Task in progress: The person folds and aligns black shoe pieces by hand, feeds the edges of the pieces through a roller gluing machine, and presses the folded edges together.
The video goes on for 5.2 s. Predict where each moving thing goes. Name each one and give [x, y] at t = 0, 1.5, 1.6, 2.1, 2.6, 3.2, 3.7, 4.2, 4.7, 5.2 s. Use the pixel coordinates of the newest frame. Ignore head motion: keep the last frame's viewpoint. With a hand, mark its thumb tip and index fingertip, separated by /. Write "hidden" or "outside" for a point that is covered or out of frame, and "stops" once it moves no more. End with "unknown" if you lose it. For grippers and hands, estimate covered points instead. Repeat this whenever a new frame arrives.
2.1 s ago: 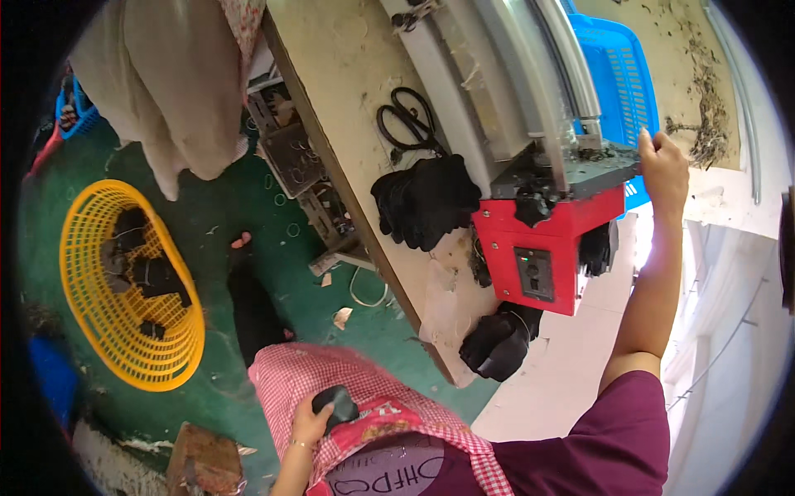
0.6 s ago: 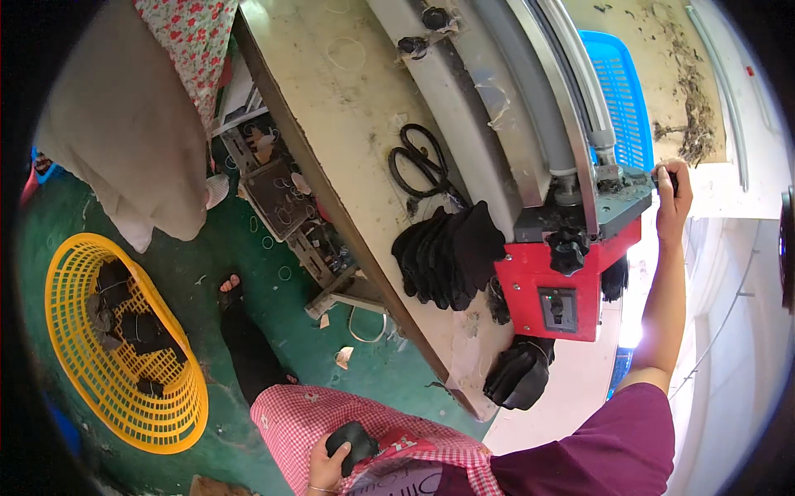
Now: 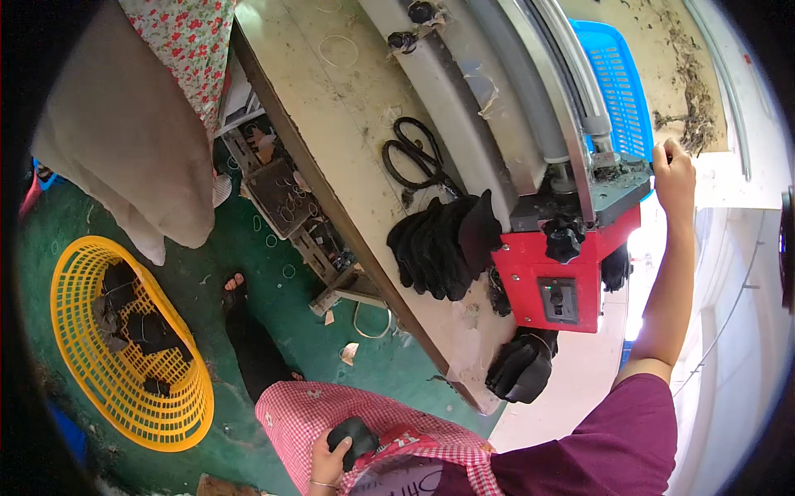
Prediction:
small stack of black shoe pieces: [354, 440] [422, 231] [415, 237] [407, 232] [518, 244] [549, 248] [580, 141] [592, 55] [597, 111] [555, 140]
thick stack of black shoe pieces: [615, 267] [615, 267] [615, 267] [618, 265] [490, 335] [586, 323] stops
large black star knob: [662, 159] [678, 175] stops
left hand: [350, 441]/[345, 434] [430, 214]/[418, 205] [422, 223]/[410, 213] [417, 212]/[405, 199] [536, 227]/[503, 217] [538, 197]/[525, 209] [608, 17]/[601, 35] outside/[536, 6] [596, 69]/[581, 90] [557, 117]/[546, 122]
right hand: [656, 145]/[656, 158] [616, 290]/[612, 294] [608, 269]/[593, 284] [612, 271]/[599, 264] [478, 341]/[500, 333] [584, 192]/[564, 207] [686, 29]/[635, 21] [666, 67]/[610, 55] [578, 47]/[582, 55] [553, 56]/[558, 63]

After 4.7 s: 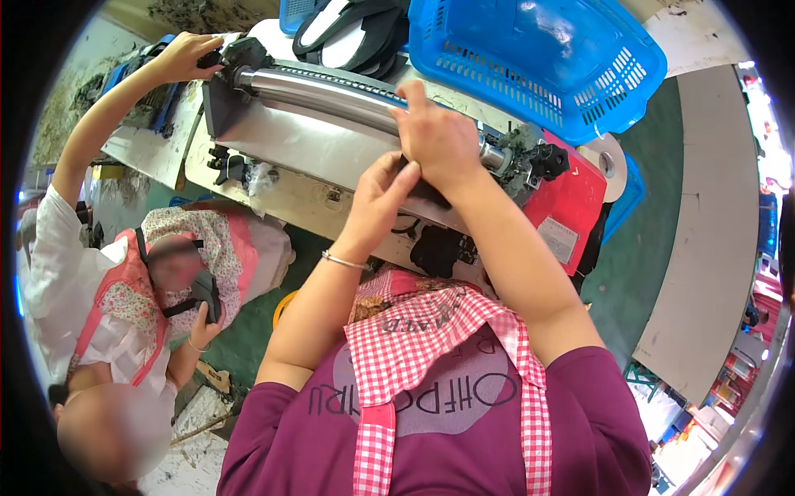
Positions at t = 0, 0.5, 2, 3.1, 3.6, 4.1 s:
small stack of black shoe pieces: [422, 186] [443, 177] [453, 176] hidden hidden [375, 238]
left hand: [404, 153]/[418, 158] [433, 163]/[437, 159] [431, 187]/[433, 182] [464, 188]/[470, 166] [429, 243]/[425, 233] [367, 230]/[366, 207]
right hand: [399, 111]/[413, 97] [405, 107]/[428, 73] [511, 138]/[539, 123] [428, 121]/[458, 90] [417, 229]/[422, 183] [356, 166]/[369, 126]

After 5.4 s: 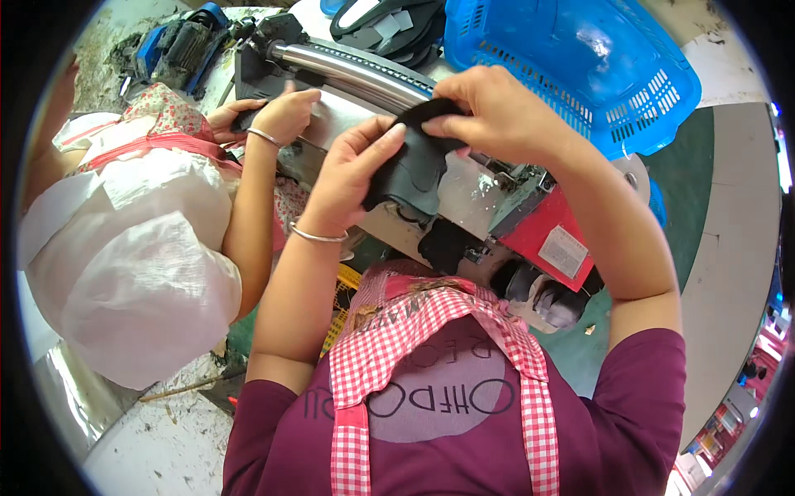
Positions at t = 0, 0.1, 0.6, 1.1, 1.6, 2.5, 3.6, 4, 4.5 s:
small stack of black shoe pieces: [410, 164] [414, 165] [417, 180] [430, 185] [424, 185] [419, 186] [419, 183] [422, 178] [413, 207]
black adjustment knob: hidden hidden hidden hidden [474, 260] [478, 244] hidden hidden hidden
left hand: [400, 131]/[408, 140] [401, 133]/[410, 137] [409, 158]/[402, 163] [416, 175]/[408, 168] [412, 176]/[399, 165] [408, 177]/[397, 170] [411, 167]/[399, 172] [417, 152]/[400, 159] [422, 169]/[425, 166]
right hand: [435, 128]/[437, 122] [434, 118]/[437, 116] [452, 109]/[439, 107] [567, 105]/[557, 97] [467, 239]/[463, 243] [547, 231]/[527, 223] [477, 81]/[472, 79] [456, 97]/[447, 100] [454, 118]/[448, 107]

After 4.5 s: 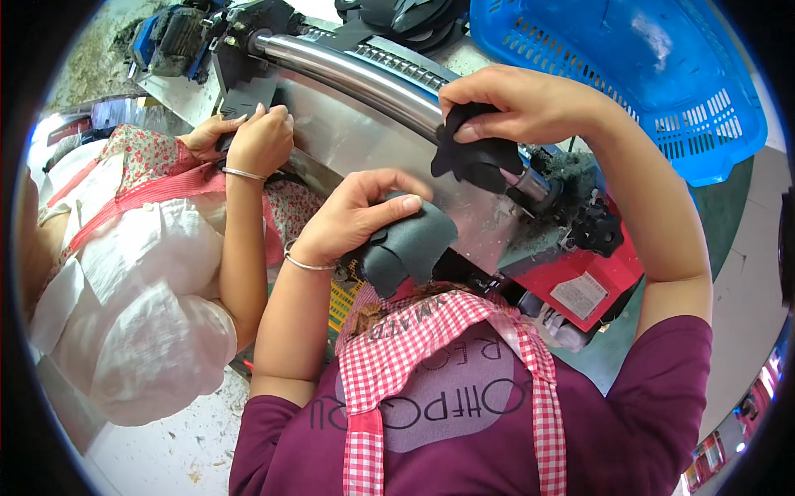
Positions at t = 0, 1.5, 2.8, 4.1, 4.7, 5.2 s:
small stack of black shoe pieces: [407, 243] [416, 200] [439, 194] [494, 119] [494, 94] [468, 55]
left hand: [419, 199]/[427, 190] [407, 182]/[401, 174] [431, 160]/[419, 161] [435, 165]/[422, 161] [432, 153]/[428, 140] [463, 90]/[467, 58]
right hand: [463, 137]/[457, 120] [478, 81]/[462, 59] [482, 112]/[465, 86] [481, 113]/[465, 92] [494, 80]/[473, 61] [471, 46]/outside

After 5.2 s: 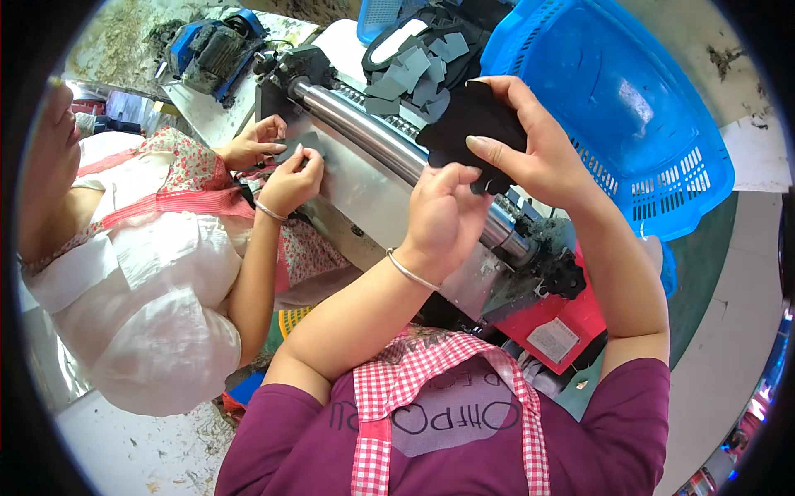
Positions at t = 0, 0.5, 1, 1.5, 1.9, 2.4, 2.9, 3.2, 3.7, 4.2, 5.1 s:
small stack of black shoe pieces: [475, 134] [512, 110] [557, 132] [564, 143] stops
fanned stack of black shoe pieces: [440, 311] [440, 311] [440, 311] [440, 311] [440, 311] [446, 306] [445, 304] [444, 302] [443, 306] [447, 310] [415, 335]
left hand: [469, 164]/[474, 137] [480, 156]/[462, 107] [380, 300]/[383, 270] [376, 292]/[379, 278] [421, 296]/[415, 279] [445, 301]/[435, 275] [446, 299]/[437, 277] [445, 297]/[435, 276] [443, 298]/[438, 277] [438, 308]/[437, 292] [392, 316]/[414, 301]
right hand: [480, 132]/[478, 90] [536, 105]/[527, 86] [566, 131]/[566, 113] [606, 341]/[592, 339] [485, 325]/[477, 323] [465, 310]/[468, 312] [463, 312]/[467, 312] [476, 314]/[469, 310] [451, 320]/[460, 308] [450, 318]/[459, 311] [440, 349]/[450, 334]

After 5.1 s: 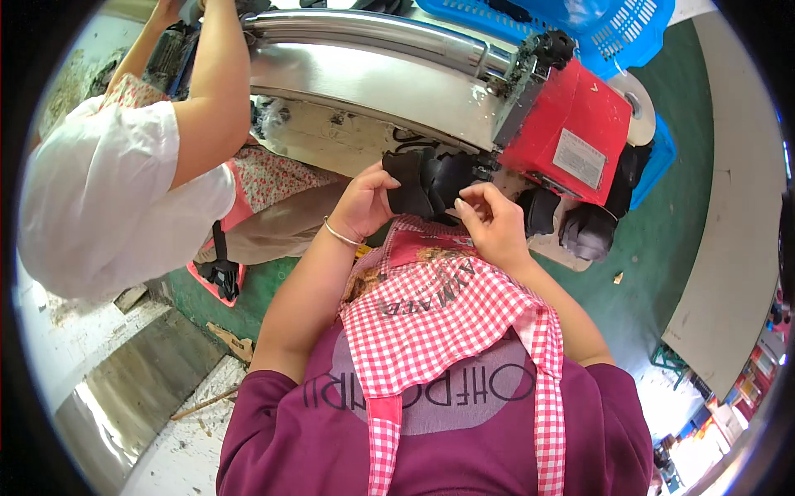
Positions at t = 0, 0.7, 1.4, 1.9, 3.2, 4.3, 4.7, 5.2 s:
fanned stack of black shoe pieces: [425, 182] [431, 216] [422, 204] [414, 224] [407, 93] [414, 100] [423, 95] [417, 84]
left hand: [395, 179]/[415, 159] [428, 202]/[431, 185] [415, 210]/[426, 195] [403, 222]/[415, 210] [392, 98]/[388, 106] [397, 106]/[383, 120] [408, 93]/[402, 100] [405, 86]/[390, 94]
right hand: [461, 205]/[466, 189] [441, 186]/[439, 170] [408, 24]/[430, 23] [437, 17]/[468, 25] outside [441, 18]/[438, 17] [437, 42]/[423, 39] [433, 23]/[417, 28]

